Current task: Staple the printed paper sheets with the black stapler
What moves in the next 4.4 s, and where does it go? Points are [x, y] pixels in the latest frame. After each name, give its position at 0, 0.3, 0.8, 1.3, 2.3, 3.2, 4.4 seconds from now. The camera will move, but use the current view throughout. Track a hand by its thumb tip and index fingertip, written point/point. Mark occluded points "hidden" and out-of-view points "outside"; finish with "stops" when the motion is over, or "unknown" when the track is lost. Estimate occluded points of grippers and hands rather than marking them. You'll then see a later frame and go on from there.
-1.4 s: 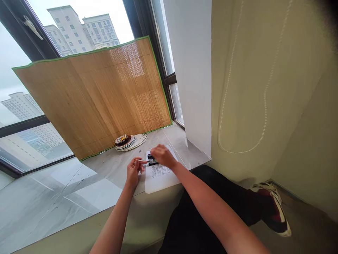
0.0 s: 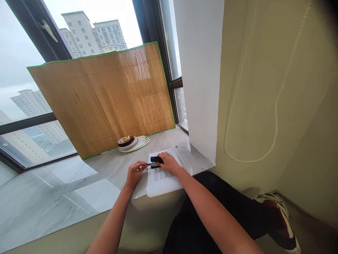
black stapler with orange button: [157, 162] [155, 163] [155, 163] [158, 160] [158, 163] [183, 152] [177, 154]
left hand: [147, 165]/[148, 165] [148, 167]/[148, 166] [147, 166]/[147, 165] [148, 166]/[148, 165] [150, 167]/[149, 165] [174, 172]/[177, 161] [173, 174]/[175, 165]
right hand: [158, 164]/[157, 159] [157, 165]/[155, 161] [156, 165]/[154, 162] [157, 163]/[156, 157] [159, 165]/[156, 160] [182, 154]/[179, 149] [179, 156]/[172, 155]

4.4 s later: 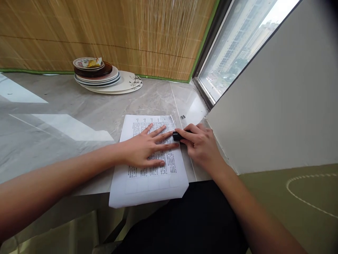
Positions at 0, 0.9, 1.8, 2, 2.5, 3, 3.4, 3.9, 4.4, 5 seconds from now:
black stapler with orange button: [183, 135] [198, 134] stops
left hand: [163, 165]/[169, 146] [164, 156]/[173, 143] [163, 142]/[161, 121] [162, 143]/[161, 117] [162, 144]/[162, 116] [163, 144]/[164, 115] [164, 145]/[164, 116] [164, 145]/[165, 117] [164, 144]/[168, 123] [164, 143]/[166, 141]
right hand: [183, 137]/[171, 131] [196, 136]/[197, 128] stops

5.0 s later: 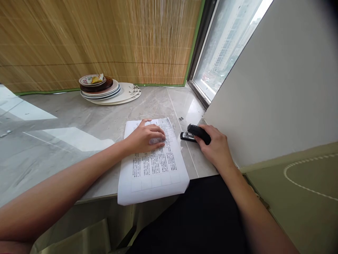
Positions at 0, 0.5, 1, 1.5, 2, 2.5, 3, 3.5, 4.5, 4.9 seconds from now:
black stapler with orange button: [198, 134] [198, 134] [198, 134] [198, 135] [198, 135] [148, 147] [179, 151] [140, 145] [159, 148] [158, 134]
printed paper sheets: [152, 160] [152, 160] [152, 160] [152, 160] [152, 160] [152, 160] [152, 160] [134, 162] [154, 164] [154, 164]
left hand: [165, 144]/[167, 143] [164, 143]/[165, 141] [164, 143]/[165, 144] [163, 139]/[166, 141] [159, 135]/[165, 134] [135, 116]/[142, 116] [133, 114]/[140, 116] [112, 102]/[116, 101] [145, 126]/[150, 128] [147, 126]/[151, 125]
right hand: [196, 136]/[196, 128] [196, 136]/[196, 128] [196, 136]/[196, 128] [196, 137]/[196, 128] [195, 137]/[197, 129] [152, 152]/[151, 147] [183, 124]/[182, 127] [135, 124]/[136, 116] [156, 128]/[155, 129] [159, 138]/[155, 130]

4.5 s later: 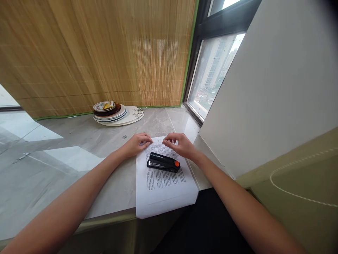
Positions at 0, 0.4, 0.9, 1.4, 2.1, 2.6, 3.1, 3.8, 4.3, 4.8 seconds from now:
black stapler with orange button: [164, 163] [163, 151] [167, 140] [166, 142] [166, 142] [161, 142] [168, 133] [164, 142] stops
left hand: [150, 143]/[154, 145] [152, 143]/[155, 142] [154, 154]/[157, 143] [154, 154]/[157, 143] [154, 156]/[158, 142] [143, 130]/[151, 135] [140, 131]/[142, 129] [151, 137]/[146, 132] [124, 136]/[125, 134] [125, 138]/[128, 138]
right hand: [161, 146]/[160, 147] [163, 155]/[160, 147] [165, 145]/[162, 136] [177, 135]/[171, 135] [172, 137]/[168, 135] [166, 148]/[158, 150] [170, 139]/[168, 133] [148, 138]/[144, 139] [179, 130]/[179, 131] [180, 128]/[177, 127]

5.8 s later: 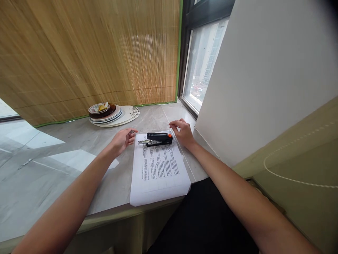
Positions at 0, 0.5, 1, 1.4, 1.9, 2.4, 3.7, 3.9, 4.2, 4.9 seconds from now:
black stapler with orange button: [159, 138] [159, 138] [159, 138] [159, 138] [159, 138] [158, 138] [176, 144] [176, 144] [176, 144] [187, 137]
small strip of staples: hidden [138, 133] [142, 141] hidden hidden hidden hidden hidden hidden hidden
left hand: [136, 129]/[137, 132] [141, 137]/[140, 132] [144, 144]/[144, 140] [146, 145]/[146, 140] [141, 145]/[141, 144] [149, 139]/[143, 134] [161, 165]/[173, 154] [161, 165]/[173, 155] [160, 166]/[172, 155] [160, 159]/[171, 149]
right hand: [172, 125]/[168, 127] [172, 125]/[168, 127] [169, 128]/[166, 130] [166, 128]/[164, 130] [161, 139]/[158, 134] [161, 139]/[156, 133] [184, 143]/[171, 139] [182, 143]/[170, 140] [183, 144]/[169, 141] [191, 140]/[184, 129]

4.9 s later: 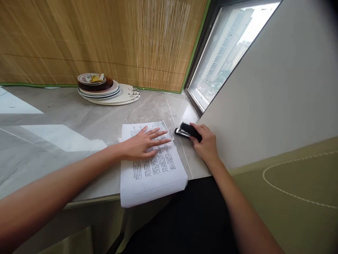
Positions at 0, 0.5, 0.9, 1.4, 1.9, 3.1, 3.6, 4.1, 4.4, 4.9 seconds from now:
black stapler with orange button: [190, 132] [142, 141] [170, 142] [166, 140] [121, 139] [153, 133] [157, 129] [160, 129] [159, 129] [160, 126]
printed paper sheets: [151, 162] [151, 162] [151, 162] [167, 157] [122, 161] [164, 159] stops
left hand: [157, 150]/[171, 142] [140, 117]/[143, 118] [132, 111]/[136, 113] [122, 105]/[118, 107] [96, 91]/[89, 96] [142, 130]/[145, 129] [145, 140]/[147, 129] [145, 140]/[147, 129] [144, 140]/[146, 128] [131, 105]/[139, 112]
right hand: [193, 136]/[189, 123] [146, 148]/[145, 140] [174, 126]/[175, 132] [157, 122]/[164, 115] [119, 123]/[122, 115] [152, 137]/[154, 133] [160, 131]/[155, 125] [171, 125]/[161, 120] [168, 122]/[161, 121] [160, 129]/[159, 123]

